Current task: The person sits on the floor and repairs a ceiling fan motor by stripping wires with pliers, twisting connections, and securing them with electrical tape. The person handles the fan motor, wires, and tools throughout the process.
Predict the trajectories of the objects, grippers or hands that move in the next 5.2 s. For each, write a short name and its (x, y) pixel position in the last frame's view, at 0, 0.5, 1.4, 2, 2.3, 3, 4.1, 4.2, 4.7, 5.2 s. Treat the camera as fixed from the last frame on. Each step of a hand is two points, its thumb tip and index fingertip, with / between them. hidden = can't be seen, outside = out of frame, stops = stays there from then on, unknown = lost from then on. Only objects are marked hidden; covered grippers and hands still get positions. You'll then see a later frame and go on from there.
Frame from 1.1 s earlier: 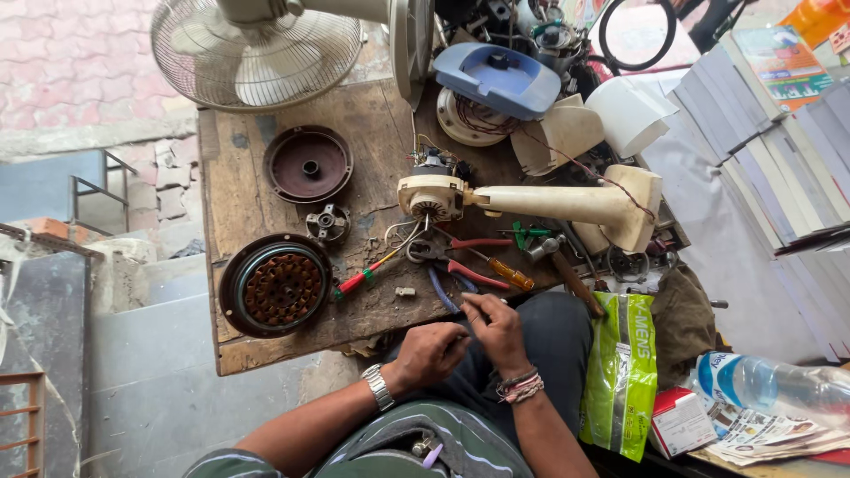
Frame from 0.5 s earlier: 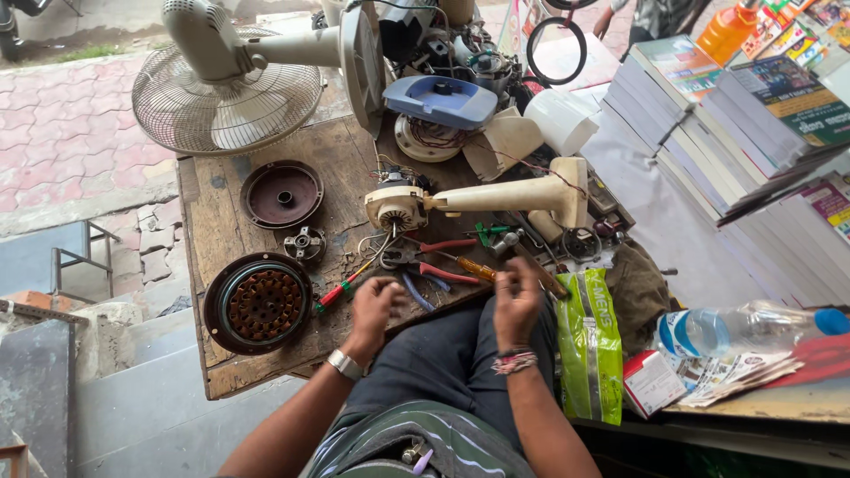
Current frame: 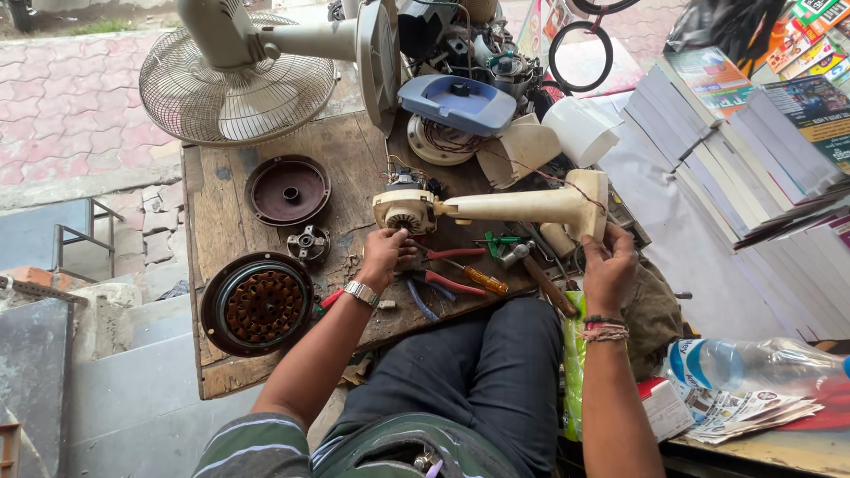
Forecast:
cream fan stand with motor: (494, 207) (461, 186) (418, 209) (412, 200) stops
blue plastic fan base: (457, 102) (457, 102) (457, 102) (457, 102) (458, 108) (488, 87) (457, 107) stops
red and black wire bundle with white plug: (449, 139) (449, 139) (449, 139) (449, 139) (441, 139) (439, 111) (442, 203) (487, 286) (486, 280) (472, 275)
left hand: (405, 230)/(409, 234) (372, 204)/(376, 207) (407, 157)/(399, 150) (433, 144)/(427, 149) (425, 142)/(426, 140) (425, 116)/(427, 109) (368, 257)/(374, 239) (411, 312)/(425, 290) (418, 276)/(429, 254) (410, 252)/(418, 237)
right hand: (583, 235)/(602, 224) (527, 221)/(548, 210) (481, 297)/(490, 285) (481, 184)/(501, 140) (474, 153)/(479, 123) (510, 135)/(525, 108) (523, 262)/(525, 213) (532, 319)/(541, 271) (522, 294)/(520, 270) (499, 285)/(497, 267)

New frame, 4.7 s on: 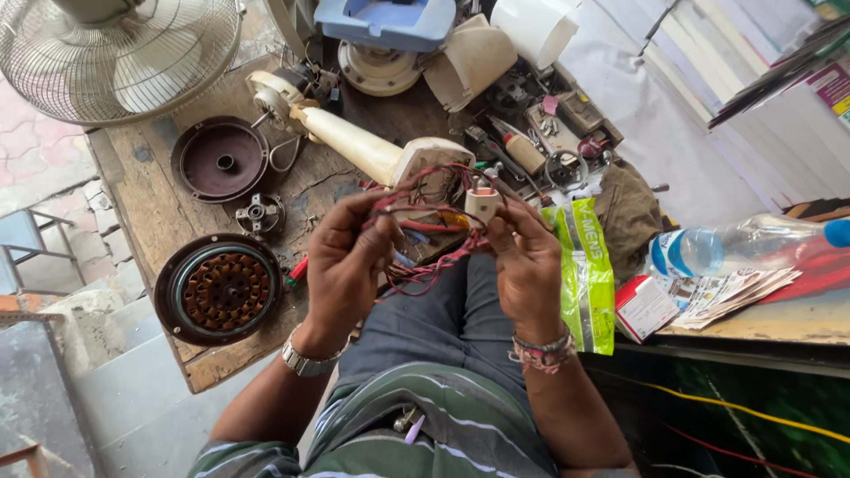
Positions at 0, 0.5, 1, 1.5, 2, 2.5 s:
red and black wire bundle with white plug: (432, 226) (416, 224) (409, 202) (427, 206) (426, 205) (489, 209)
left hand: (383, 224)/(390, 198) (369, 200)/(374, 182) (376, 198)/(378, 181) (365, 185)/(372, 172) (393, 176)/(394, 165) (486, 238)/(511, 198)
right hand: (496, 219)/(490, 194) (470, 216)/(467, 196) (444, 220)/(452, 215) (468, 228)/(456, 212) (449, 250)/(446, 249) (489, 236)/(481, 245)

